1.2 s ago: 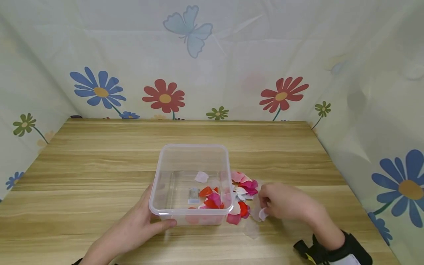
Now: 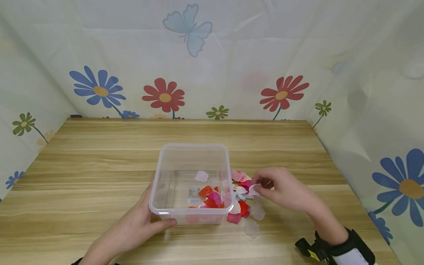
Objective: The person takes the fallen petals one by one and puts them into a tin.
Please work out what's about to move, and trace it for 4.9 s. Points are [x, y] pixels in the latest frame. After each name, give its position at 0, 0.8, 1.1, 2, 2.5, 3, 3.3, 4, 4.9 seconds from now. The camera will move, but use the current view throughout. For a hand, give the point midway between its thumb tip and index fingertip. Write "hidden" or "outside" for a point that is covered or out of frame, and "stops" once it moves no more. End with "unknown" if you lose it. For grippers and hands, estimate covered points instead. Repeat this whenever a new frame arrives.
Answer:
pale pink petal: [254, 190] [243, 177] [224, 180] [216, 197] stops
sheer whitish petal: [263, 191] [263, 191] [263, 191] [263, 191] [263, 191] [262, 191] [262, 192] [263, 187] [242, 173]
right hand: [255, 187] [250, 176] [234, 180] [250, 168] [261, 182] [262, 189] [263, 190] [264, 181] [248, 170]

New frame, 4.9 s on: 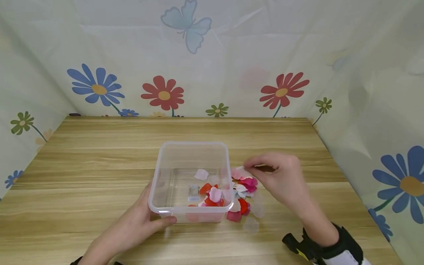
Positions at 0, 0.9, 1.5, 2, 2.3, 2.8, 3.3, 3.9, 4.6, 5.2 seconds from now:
sheer whitish petal: [242, 172] [214, 181] stops
sheer pale pink petal: hidden hidden hidden [261, 185] [261, 185] [262, 184] [262, 189] [259, 176] [225, 177] [213, 184]
right hand: [248, 168] [220, 182] [244, 169] [260, 174] [264, 177] [258, 184] [265, 187] [260, 173] [234, 177] [221, 182]

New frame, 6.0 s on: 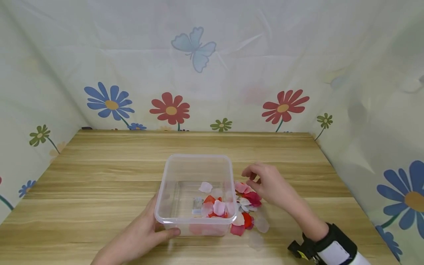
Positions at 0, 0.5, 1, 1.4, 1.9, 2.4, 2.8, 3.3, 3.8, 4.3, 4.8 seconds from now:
sheer blush petal: [240, 188] [240, 188] [242, 187] [244, 183] [245, 181] [247, 179] [251, 177] [253, 183] [256, 187] [255, 182] [246, 175]
orange-red petal: hidden hidden hidden [236, 184] [238, 181] [239, 177] [243, 178] [251, 186] [253, 192] [243, 200] [243, 200]
right hand: [246, 180] [240, 186] [239, 189] [242, 185] [246, 180] [247, 177] [252, 176] [255, 181] [259, 179] [256, 178] [245, 172]

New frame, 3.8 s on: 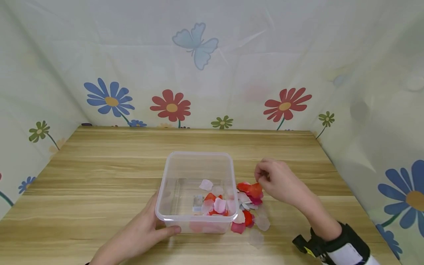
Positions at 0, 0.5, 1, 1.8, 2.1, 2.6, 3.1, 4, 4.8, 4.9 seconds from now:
sheer blush petal: [257, 185] [256, 181] [247, 173] [220, 186] [229, 192] stops
orange-red petal: [254, 191] [244, 198] [244, 198] [244, 198] [244, 198] [244, 198] [244, 198] [246, 199] [248, 191] [247, 190]
right hand: [261, 178] [257, 177] [247, 171] [226, 183] [228, 179] [242, 175] [243, 192] [247, 191] [248, 187] [248, 186]

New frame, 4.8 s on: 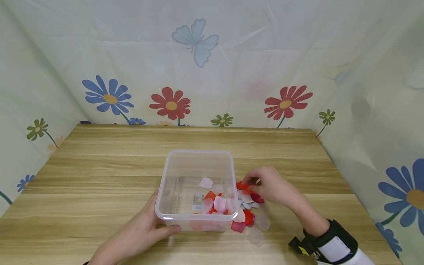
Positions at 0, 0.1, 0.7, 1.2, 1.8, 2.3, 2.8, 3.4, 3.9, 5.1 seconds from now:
orange-red petal: [248, 189] [247, 189] [240, 169] [226, 172] [210, 211] stops
magenta petal: [257, 197] [257, 197] [257, 197] [257, 197] [257, 197] [257, 197] [257, 197] [257, 195] [259, 196] [236, 172]
right hand: [248, 185] [248, 185] [244, 168] [232, 172] [227, 173] [243, 171] [253, 194] [259, 196] [259, 192] [242, 172]

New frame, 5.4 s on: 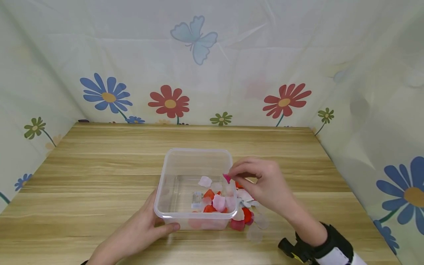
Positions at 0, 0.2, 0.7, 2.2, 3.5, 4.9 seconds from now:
magenta petal: [227, 177] [223, 182] [222, 209] stops
sheer pinkish-white petal: [244, 195] [244, 195] [244, 195] [243, 193] [238, 174] [217, 186]
right hand: [233, 177] [230, 180] [239, 170] [242, 196] [242, 173] [223, 182]

